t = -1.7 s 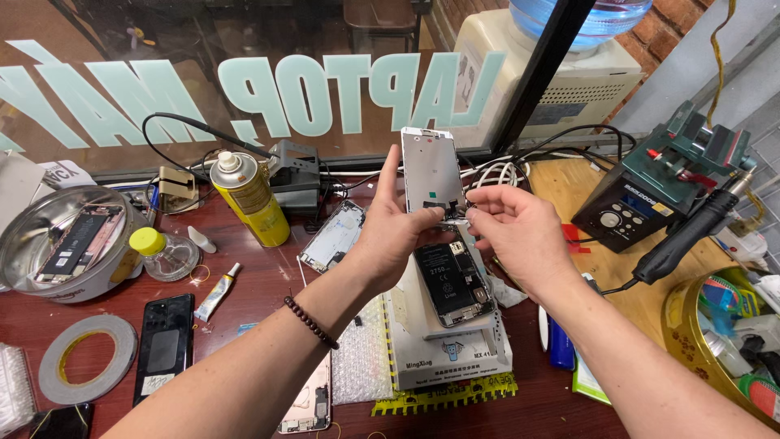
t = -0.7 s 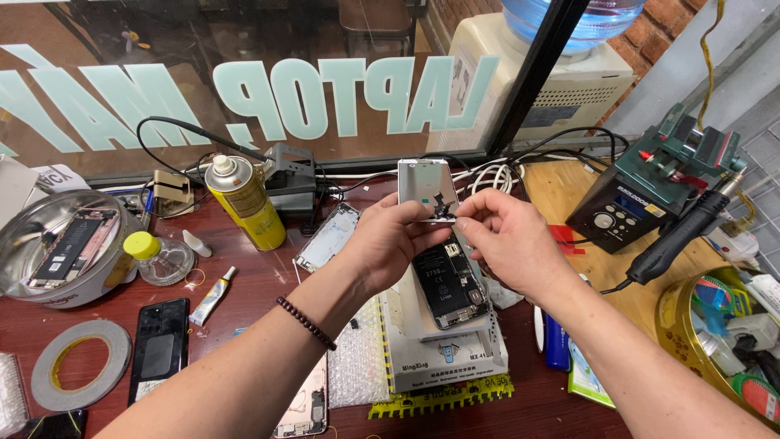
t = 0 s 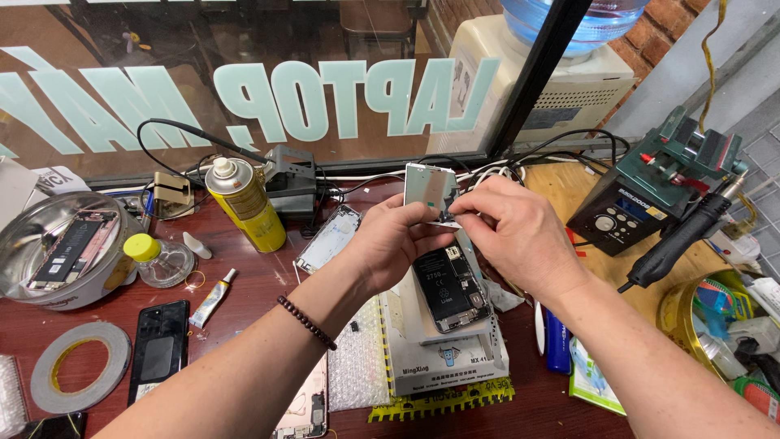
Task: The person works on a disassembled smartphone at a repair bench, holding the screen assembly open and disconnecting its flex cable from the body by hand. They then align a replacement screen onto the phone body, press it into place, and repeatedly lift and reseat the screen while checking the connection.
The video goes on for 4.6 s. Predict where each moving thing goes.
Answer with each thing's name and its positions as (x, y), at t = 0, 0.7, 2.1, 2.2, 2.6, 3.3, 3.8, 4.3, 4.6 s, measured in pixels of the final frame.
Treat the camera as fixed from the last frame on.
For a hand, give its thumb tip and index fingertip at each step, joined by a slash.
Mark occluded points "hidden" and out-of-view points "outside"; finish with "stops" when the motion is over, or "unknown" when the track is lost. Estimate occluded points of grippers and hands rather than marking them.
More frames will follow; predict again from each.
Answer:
white smartphone screen assembly with metal back: (430, 194) (433, 165) (401, 163) (406, 168) (409, 165) (408, 161) (406, 158) (418, 160) (419, 162)
left hand: (433, 211)/(436, 198) (435, 220)/(432, 182) (413, 205)/(410, 199) (416, 207)/(412, 199) (416, 209)/(411, 201) (415, 203)/(410, 195) (415, 203)/(416, 186) (431, 189)/(436, 173) (442, 190)/(436, 171)
right hand: (461, 214)/(457, 207) (470, 221)/(461, 201) (489, 230)/(478, 223) (488, 232)/(478, 225) (466, 231)/(459, 225) (472, 235)/(464, 229) (468, 231)/(462, 223) (468, 197)/(462, 184) (463, 204)/(458, 194)

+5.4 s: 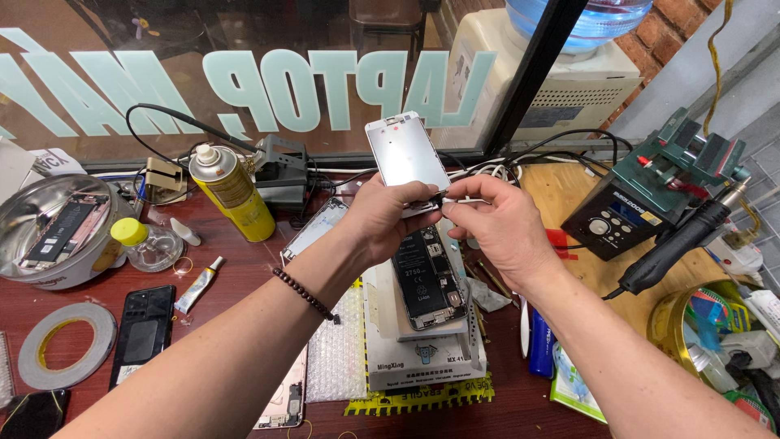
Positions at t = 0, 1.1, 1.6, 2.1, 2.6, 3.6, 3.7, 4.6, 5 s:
left hand: (433, 190)/(428, 174) (432, 185)/(431, 173) (433, 190)/(434, 172) (432, 187)/(423, 168) (433, 190)/(421, 177) (437, 196)/(428, 178) (435, 195)/(425, 176) (435, 189)/(430, 179) (418, 199)/(419, 188)
right hand: (448, 208)/(446, 196) (457, 204)/(454, 196) (461, 194)/(457, 179) (453, 202)/(452, 194) (448, 203)/(453, 203) (451, 207)/(457, 184) (463, 189)/(457, 173) (455, 211)/(458, 202) (449, 222)/(450, 202)

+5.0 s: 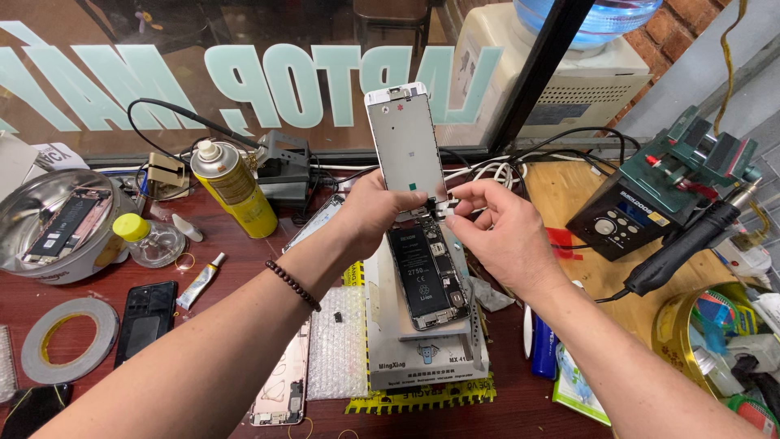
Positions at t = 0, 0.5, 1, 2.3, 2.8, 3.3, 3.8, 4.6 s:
white smartphone screen assembly with metal back: (405, 146) (396, 148) (398, 152) (410, 161) (415, 160) (414, 159) (404, 156) (407, 159)
left hand: (421, 197)/(422, 185) (406, 202)/(408, 190) (407, 202)/(405, 198) (413, 205)/(416, 200) stops
right hand: (452, 221)/(454, 201) (466, 231)/(463, 226) (456, 226)/(451, 217) (451, 237)/(432, 225) (459, 241)/(430, 226) (465, 239)/(431, 226) (454, 232)/(439, 220) (454, 241)/(437, 223)

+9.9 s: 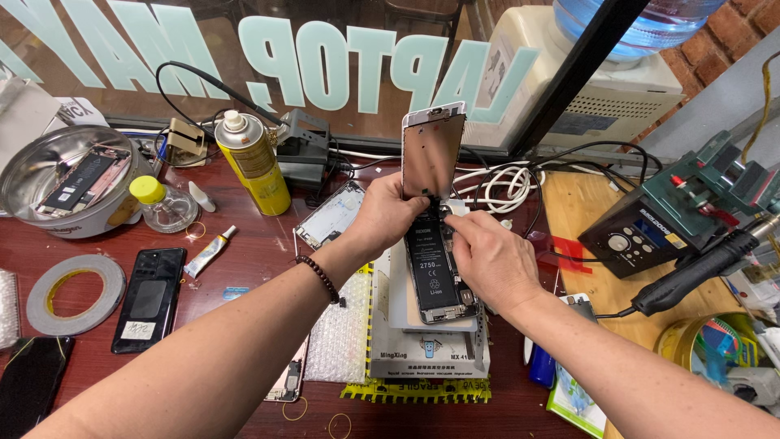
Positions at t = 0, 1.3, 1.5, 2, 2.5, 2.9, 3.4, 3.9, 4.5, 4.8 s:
right hand: (456, 236)/(448, 221) (458, 238)/(447, 223) (457, 239)/(446, 223) (454, 244)/(445, 225) (467, 230)/(469, 211) (457, 229)/(452, 210) (455, 228)/(456, 206) (453, 230)/(449, 212) stops

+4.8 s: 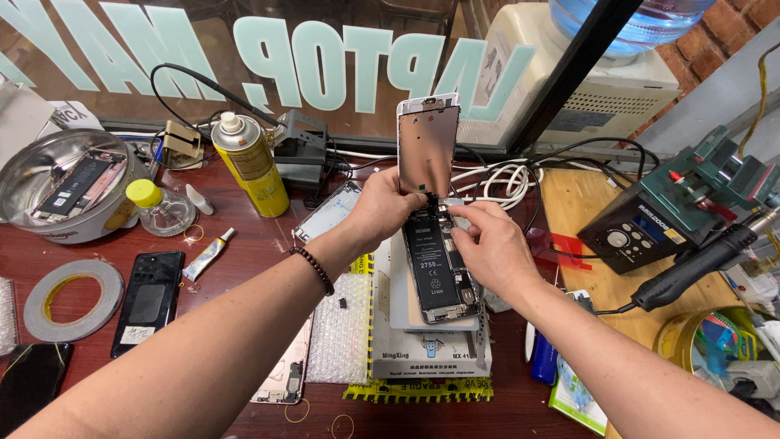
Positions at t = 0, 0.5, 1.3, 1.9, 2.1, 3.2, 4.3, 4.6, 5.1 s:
white smartphone screen assembly with metal back: (427, 149) (429, 150) (428, 150) (426, 149) (426, 148) (432, 155) (442, 165) (439, 163) (438, 158)

